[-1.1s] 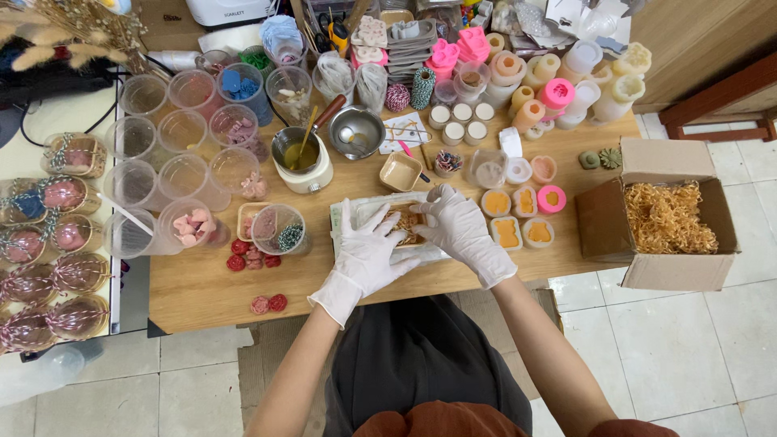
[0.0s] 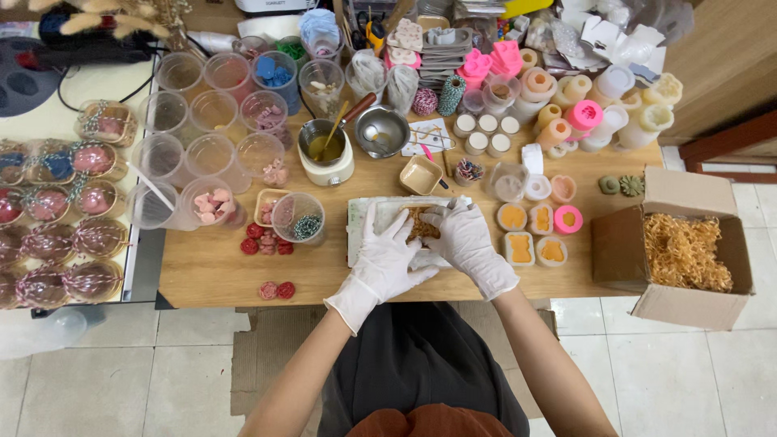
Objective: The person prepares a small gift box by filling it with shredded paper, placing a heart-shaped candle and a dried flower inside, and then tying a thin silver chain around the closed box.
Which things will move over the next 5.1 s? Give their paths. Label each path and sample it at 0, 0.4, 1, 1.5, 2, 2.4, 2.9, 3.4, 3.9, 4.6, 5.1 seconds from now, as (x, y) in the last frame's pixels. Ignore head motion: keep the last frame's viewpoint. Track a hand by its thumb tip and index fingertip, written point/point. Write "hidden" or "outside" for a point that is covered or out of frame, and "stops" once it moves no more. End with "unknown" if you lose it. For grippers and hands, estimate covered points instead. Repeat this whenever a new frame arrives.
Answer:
red molded candle: (284, 245) (284, 245) (284, 245) (284, 245) (284, 245) (285, 243) (293, 272) (389, 289) (421, 226) stops
left hand: (432, 272)/(413, 242) (414, 262)/(401, 223) (184, 260)/(191, 233) (288, 258)/(261, 250) (297, 251)/(263, 242) (299, 252)/(267, 252) (296, 277)/(275, 284) (383, 314)/(365, 288) (410, 315)/(397, 284) (406, 310)/(396, 279) (405, 303)/(397, 272)
right hand: (425, 244)/(425, 216) (426, 240)/(427, 214) (284, 406)/(269, 374) (318, 327)/(305, 305) (399, 310)/(394, 294) (396, 316)/(389, 298) (376, 320)/(374, 294) (385, 309)/(389, 268) (427, 244)/(421, 210) (427, 245)/(422, 213) (464, 208)/(466, 189)

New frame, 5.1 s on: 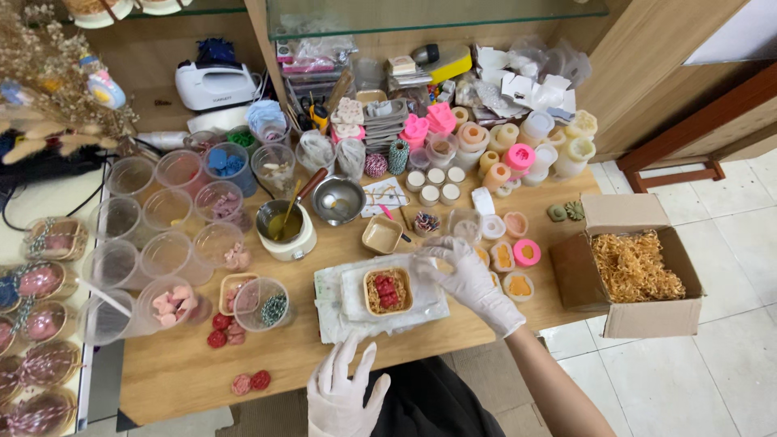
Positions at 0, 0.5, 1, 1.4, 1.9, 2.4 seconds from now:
small dried flower: hidden hidden hidden (469, 131) (421, 249) (404, 281)
left hand: (384, 377)/(371, 346) (389, 331)/(378, 310) unknown
right hand: (425, 270)/(424, 251) (455, 145)/(454, 139) (454, 135)/(456, 134) (455, 136)/(459, 133) (430, 254)/(426, 243) (417, 285)/(411, 276)

